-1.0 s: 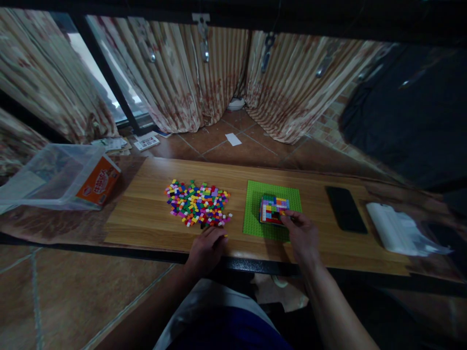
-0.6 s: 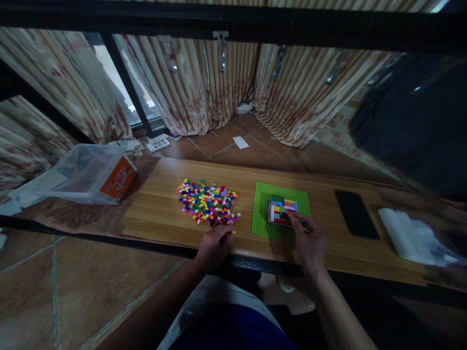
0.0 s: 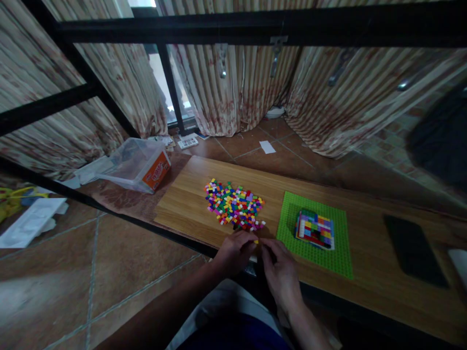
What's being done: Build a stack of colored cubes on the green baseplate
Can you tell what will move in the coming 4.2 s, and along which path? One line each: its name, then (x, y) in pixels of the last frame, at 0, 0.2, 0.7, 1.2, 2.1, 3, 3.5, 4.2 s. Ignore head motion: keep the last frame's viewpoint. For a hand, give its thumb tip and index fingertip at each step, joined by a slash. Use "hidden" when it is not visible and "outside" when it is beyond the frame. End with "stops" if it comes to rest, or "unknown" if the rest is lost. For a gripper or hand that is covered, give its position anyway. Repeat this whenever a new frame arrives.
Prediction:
left hand: (253, 244)/(259, 244) (236, 241)/(242, 238) (229, 230)/(234, 230) (236, 226)/(237, 223) stops
right hand: (263, 247)/(258, 242) (253, 237)/(246, 230) (237, 227)/(233, 226) (319, 245)/(314, 236) (322, 233)/(316, 234) (322, 228)/(326, 231) (344, 236)/(337, 238) (277, 244)/(271, 239)

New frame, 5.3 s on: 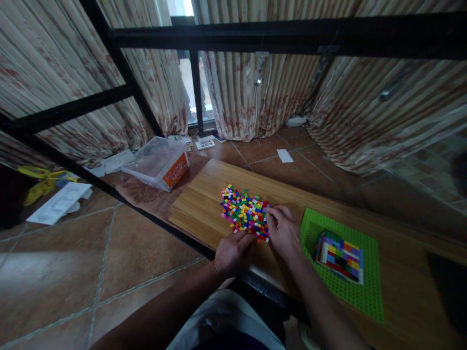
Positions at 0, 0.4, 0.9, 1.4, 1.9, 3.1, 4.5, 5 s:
small blue cube: hidden hidden (261, 216) (273, 213) (346, 263) (346, 256) hidden hidden
right hand: (268, 215)/(264, 211) (265, 218)/(261, 215) (263, 218)/(260, 214) (275, 218)/(269, 212) (351, 274)/(343, 261) (350, 266)/(346, 258) (340, 256)/(356, 253) (309, 250)/(302, 237)

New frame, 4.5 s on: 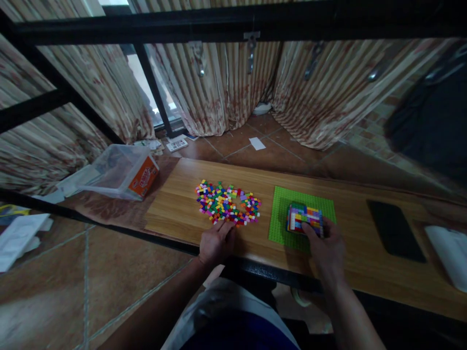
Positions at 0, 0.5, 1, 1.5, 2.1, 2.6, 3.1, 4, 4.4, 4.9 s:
small white cube: hidden hidden (258, 210) (284, 224) (303, 223) (303, 222) hidden hidden hidden hidden
right hand: (304, 222)/(318, 217) (278, 224)/(272, 214) (260, 214)/(253, 213) (286, 226)/(282, 224) (307, 222)/(303, 223) (305, 221)/(302, 222) (317, 216)/(317, 212) (342, 255)/(338, 246) (328, 256)/(323, 247) (327, 258)/(323, 248)

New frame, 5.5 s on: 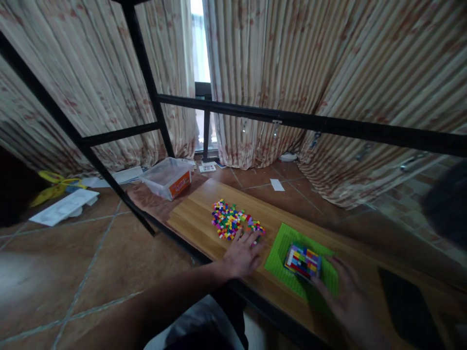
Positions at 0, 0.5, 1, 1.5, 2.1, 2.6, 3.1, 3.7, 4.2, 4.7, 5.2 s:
green baseplate with cube stack: (303, 263) (302, 263) (312, 272) (311, 271) stops
left hand: (259, 259)/(265, 244) (265, 236)/(267, 232) (256, 226)/(258, 223) (222, 199)/(221, 197) (232, 207)/(234, 206) (229, 205)/(231, 203) (222, 232)/(222, 219) (226, 248)/(224, 229) (224, 240)/(228, 233) (226, 235)/(232, 228) (231, 254)/(236, 242)
right hand: (317, 278)/(325, 260) (295, 268)/(293, 245) (294, 260)/(311, 245) (294, 257)/(310, 247) (263, 231)/(256, 232) (254, 219)/(248, 216) (261, 223)/(256, 225) (257, 229)/(254, 225) (253, 230)/(249, 225) (250, 235)/(250, 230) (240, 251)/(239, 252)

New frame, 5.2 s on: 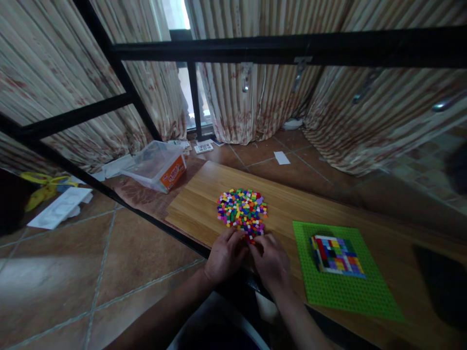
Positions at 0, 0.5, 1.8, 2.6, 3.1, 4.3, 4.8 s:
small orange cube: hidden hidden hidden hidden hidden (314, 239) (343, 235)
left hand: (244, 248)/(248, 234) (271, 256)/(274, 239) (317, 269)/(313, 224) (319, 270)/(313, 223) (270, 228)/(279, 214) (315, 243)/(312, 233) (308, 242)/(309, 234)
right hand: (253, 243)/(252, 243) (348, 235)/(338, 231) (324, 234)/(315, 228) (323, 232)/(310, 225) (332, 232)/(326, 220) (326, 244)/(314, 237) (345, 238)/(335, 234)

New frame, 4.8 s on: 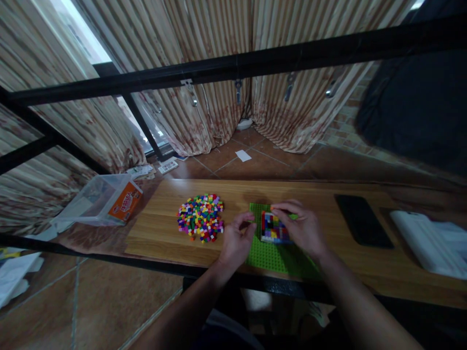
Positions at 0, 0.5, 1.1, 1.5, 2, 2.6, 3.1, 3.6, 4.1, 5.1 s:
small pink cube: hidden hidden hidden hidden hidden hidden (256, 220) (258, 221) (272, 214) (264, 215)
left hand: (254, 225)/(255, 218) (259, 250)/(257, 224) (258, 251)/(257, 226) (257, 251)/(259, 227) (232, 225)/(235, 214) (222, 212)/(224, 212) (255, 223)/(257, 222) (258, 225)/(255, 212) (248, 241)/(252, 228) (249, 245)/(256, 234)
right hand: (274, 211)/(270, 210) (268, 211)/(268, 210) (267, 213)/(265, 213) (267, 214)/(264, 213) (272, 210)/(270, 208) (276, 205)/(272, 206) (261, 221)/(254, 219) (260, 220)/(255, 224) (275, 212)/(273, 214) (264, 215)/(264, 212)

